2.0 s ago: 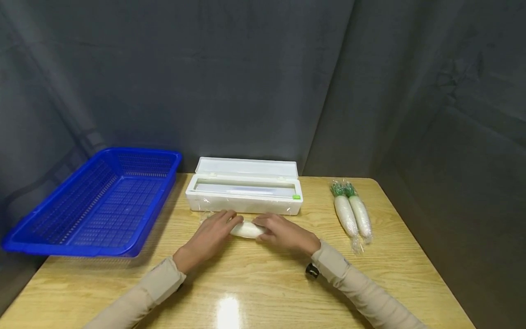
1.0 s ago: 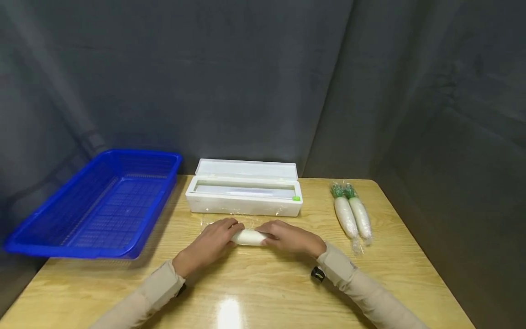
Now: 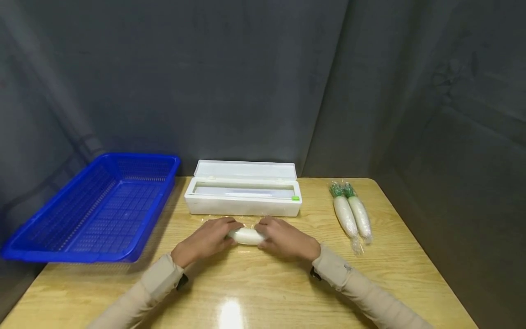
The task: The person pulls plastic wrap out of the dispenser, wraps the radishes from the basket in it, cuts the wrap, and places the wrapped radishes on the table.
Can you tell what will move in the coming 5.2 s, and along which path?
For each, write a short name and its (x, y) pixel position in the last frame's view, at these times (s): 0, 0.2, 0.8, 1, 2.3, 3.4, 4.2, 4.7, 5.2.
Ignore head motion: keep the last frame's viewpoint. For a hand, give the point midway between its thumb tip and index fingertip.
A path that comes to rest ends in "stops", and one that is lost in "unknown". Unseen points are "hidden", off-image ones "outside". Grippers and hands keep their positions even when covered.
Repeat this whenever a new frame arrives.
right hand: (260, 243) (260, 244) (257, 248) (257, 249) (262, 238) (260, 238) (283, 236) stops

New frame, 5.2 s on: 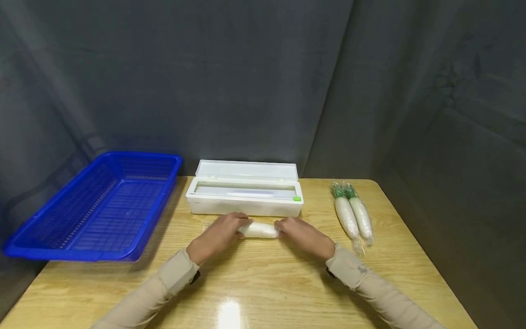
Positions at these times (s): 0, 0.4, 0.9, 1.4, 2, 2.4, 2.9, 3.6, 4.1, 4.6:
left hand: (249, 231) (249, 231) (230, 233) (224, 229) (220, 233) (221, 237) (239, 232) (240, 233) (242, 232) (243, 229)
right hand: (282, 236) (267, 237) (268, 237) (269, 238) (268, 238) (269, 236) (272, 239) (263, 233) (258, 234) (259, 236)

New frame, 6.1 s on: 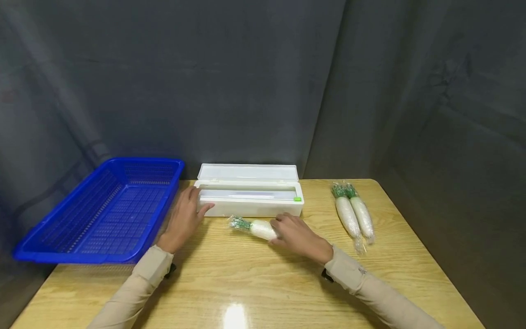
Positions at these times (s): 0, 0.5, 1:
white radish with green leaves: (262, 230) (279, 206) (305, 189)
clear plastic wrap sheet: (262, 230) (279, 206) (305, 189)
right hand: (276, 242) (289, 216) (312, 207)

